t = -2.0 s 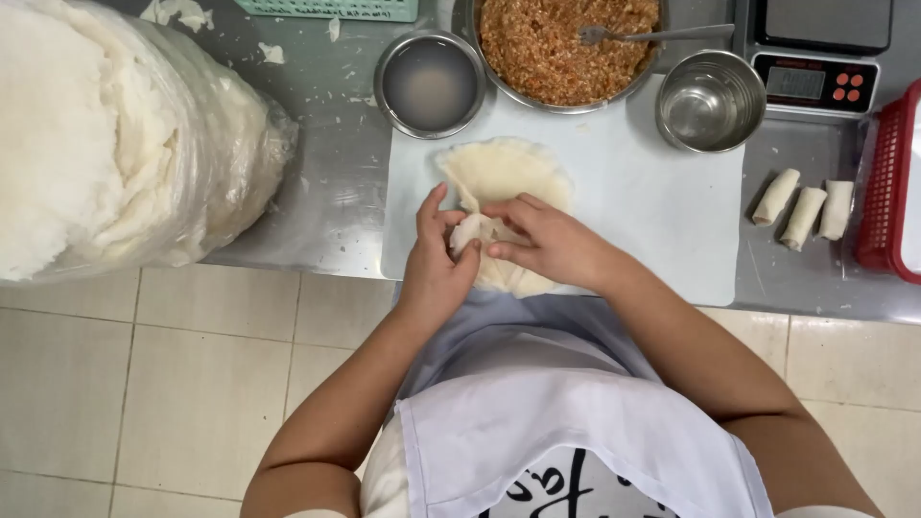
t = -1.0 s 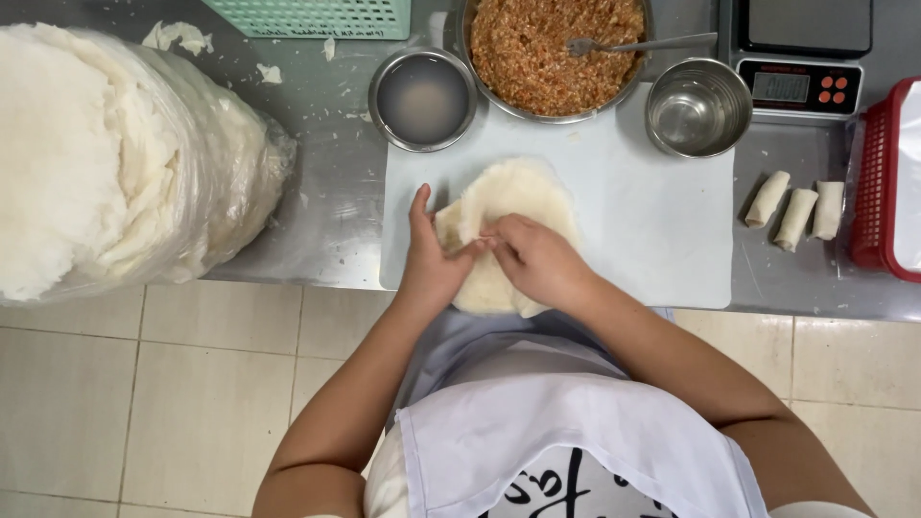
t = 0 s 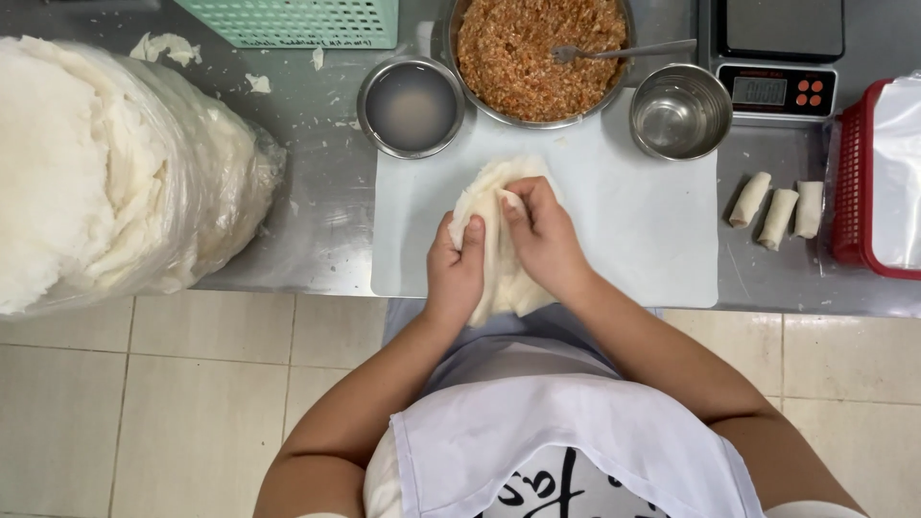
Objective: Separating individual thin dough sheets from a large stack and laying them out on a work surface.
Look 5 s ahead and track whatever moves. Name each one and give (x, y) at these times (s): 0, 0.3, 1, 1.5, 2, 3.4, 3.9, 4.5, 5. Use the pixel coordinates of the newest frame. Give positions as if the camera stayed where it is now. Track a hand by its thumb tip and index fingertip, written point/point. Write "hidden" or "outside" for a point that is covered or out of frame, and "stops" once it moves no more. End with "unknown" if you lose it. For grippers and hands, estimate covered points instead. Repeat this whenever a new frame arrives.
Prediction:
small stack of round dough sheets: (498, 242) (472, 213) (470, 239) (470, 226) (475, 222) (457, 217) (463, 229) (468, 234) (466, 238)
thin torn dough sheet: hidden (589, 201) (749, 189) (745, 209) (647, 237) stops
left hand: (473, 216)/(483, 218) (415, 210)/(420, 204) (417, 199)/(420, 199) (436, 188)/(436, 174) (442, 202)/(429, 188) (473, 282)/(434, 231) (448, 261)/(429, 238) (449, 268)/(438, 243) (446, 258)/(421, 214)
right hand: (512, 201)/(511, 195) (631, 164)/(650, 169) (851, 142)/(860, 163) (820, 166)/(809, 181) (716, 189)/(735, 185) (465, 247)/(460, 222) (467, 241)/(464, 237) (470, 230)/(472, 222) (464, 249)/(468, 219)

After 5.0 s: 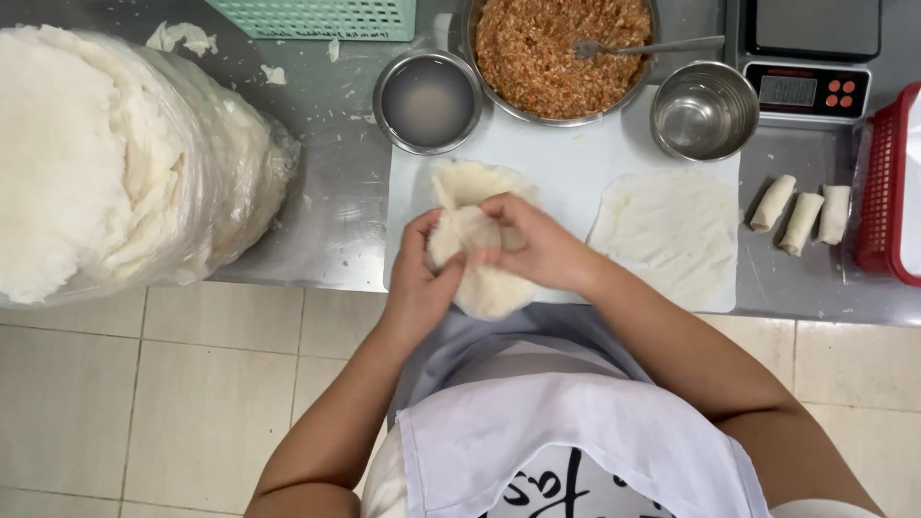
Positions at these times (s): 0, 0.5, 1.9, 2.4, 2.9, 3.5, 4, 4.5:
small stack of round dough sheets: (479, 236) (485, 243) (490, 242) (439, 250) (496, 218) (505, 199) (501, 203) (495, 212)
thin dough sheet: hidden hidden hidden (701, 210) (659, 240) stops
left hand: (458, 255)/(433, 211) (450, 246)/(419, 194) (470, 213)/(466, 206) (434, 195)/(430, 184) (444, 233)/(447, 222) (484, 270)/(477, 230) (474, 265)/(466, 230) (473, 261)/(460, 229)
right hand: (477, 247)/(481, 217) (512, 236)/(499, 220) (511, 225)/(511, 197) (748, 167)/(726, 174) (725, 203)/(735, 199) (490, 261)/(490, 236) (491, 255)/(492, 228) (505, 236)/(507, 225)

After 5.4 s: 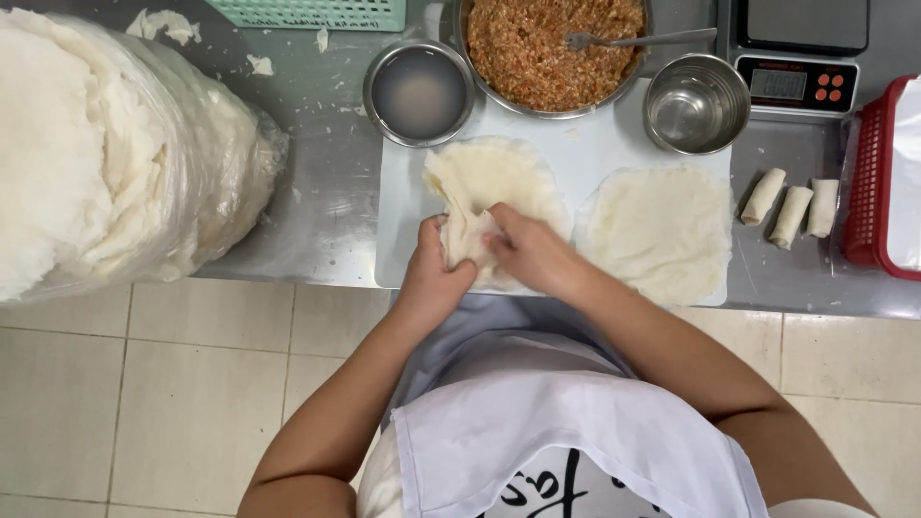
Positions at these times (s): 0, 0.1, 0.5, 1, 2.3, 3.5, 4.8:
small stack of round dough sheets: (486, 204) (482, 214) (480, 225) (489, 227) (490, 239) (493, 237) (484, 232)
left hand: (472, 263)/(450, 222) (460, 272)/(443, 226) (453, 282)/(440, 220) (455, 250)/(441, 205) (454, 231)/(438, 205) (450, 212)/(450, 205) (429, 205)/(430, 191)
right hand: (485, 241)/(486, 225) (504, 230)/(501, 217) (487, 227)/(482, 208) (484, 238)/(480, 217) (515, 211)/(505, 195) (539, 193)/(535, 188) (700, 186)/(720, 189)

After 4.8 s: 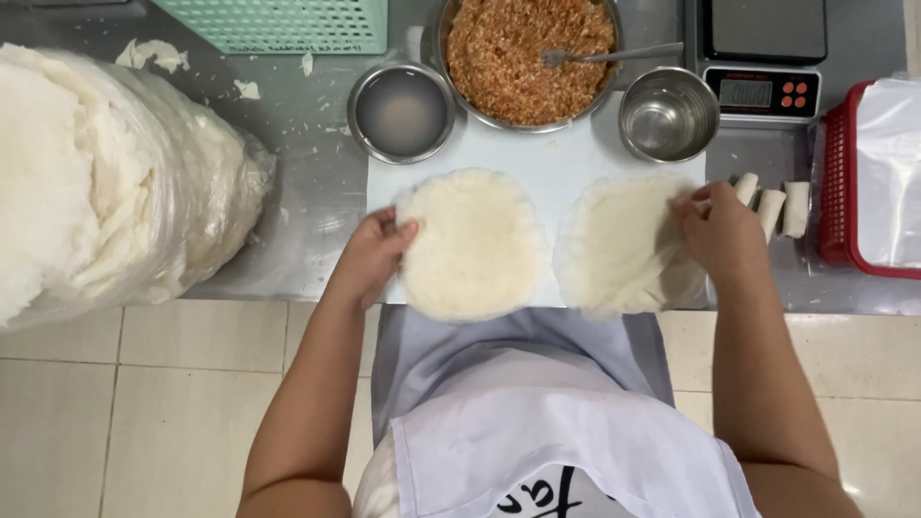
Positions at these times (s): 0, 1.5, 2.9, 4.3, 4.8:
small stack of round dough sheets: (472, 245) (505, 201) (482, 235) (483, 218) (482, 218)
left hand: (417, 219)/(418, 206) (505, 254)/(505, 239) (425, 223)/(421, 201) (468, 266)/(446, 235) (466, 267)/(442, 231)
right hand: (679, 194)/(700, 196) (550, 179)/(540, 187) (701, 204)/(706, 205) (481, 263)/(491, 256) (482, 264)/(497, 251)

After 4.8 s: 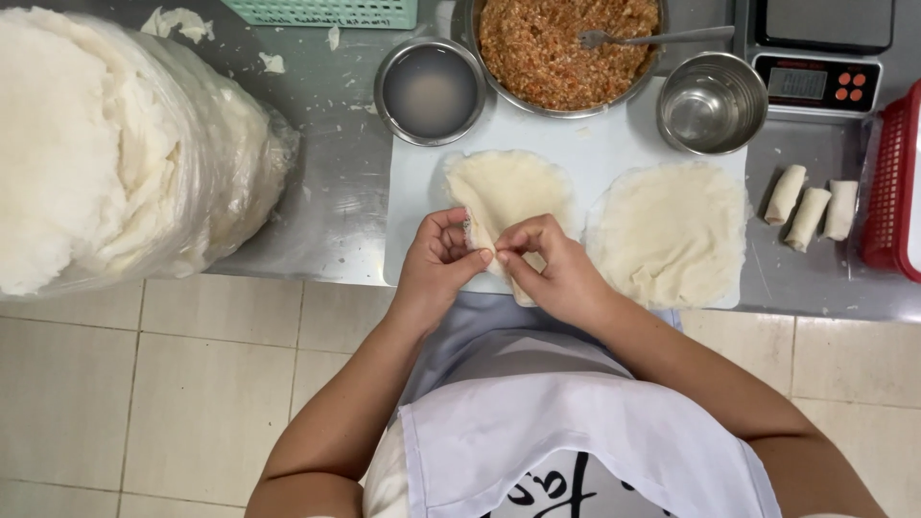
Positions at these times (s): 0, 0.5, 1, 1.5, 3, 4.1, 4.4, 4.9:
small stack of round dough sheets: (507, 207) (505, 209) (504, 215) (504, 209) (501, 211) (502, 237) (511, 256) (510, 260)
left hand: (487, 257)/(463, 218) (494, 258)/(470, 213) (492, 259)/(468, 207) (491, 270)/(465, 210) (486, 272)/(442, 211) (463, 229)/(431, 175) (479, 251)/(471, 192) (488, 242)/(498, 214)
right hand: (504, 254)/(521, 242) (506, 255)/(522, 252) (514, 245)/(532, 233) (510, 241)/(511, 242) (517, 248)/(508, 229) (538, 220)/(530, 198) (529, 221)/(528, 196) (512, 235)/(523, 208)

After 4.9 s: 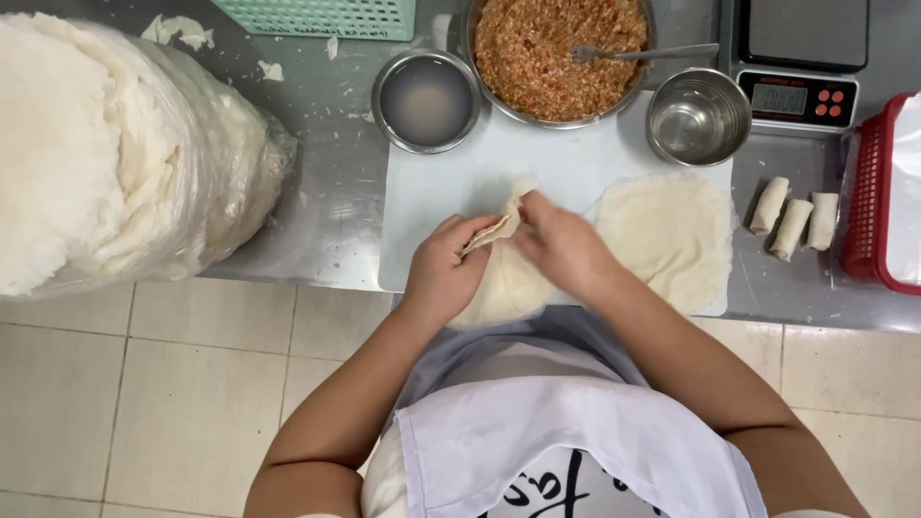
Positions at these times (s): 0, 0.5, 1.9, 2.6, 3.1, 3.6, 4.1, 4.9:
small stack of round dough sheets: (507, 265) (429, 228) (482, 199) (481, 205) (483, 202) (478, 224) (478, 223) (485, 252)
thin dough sheet: hidden (619, 201) (655, 243) stops
left hand: (485, 247)/(495, 220) (358, 202)/(364, 196) (482, 270)/(470, 226) (476, 263)/(462, 218) (477, 270)/(456, 217) (464, 291)/(456, 227) (460, 266)/(440, 219) (454, 258)/(448, 209)
right hand: (508, 241)/(520, 214) (655, 174)/(665, 173) (494, 248)/(495, 229) (499, 253)/(501, 241) (486, 247)/(483, 238) (498, 222)/(495, 216) (471, 257)/(472, 229) (505, 236)/(489, 211)

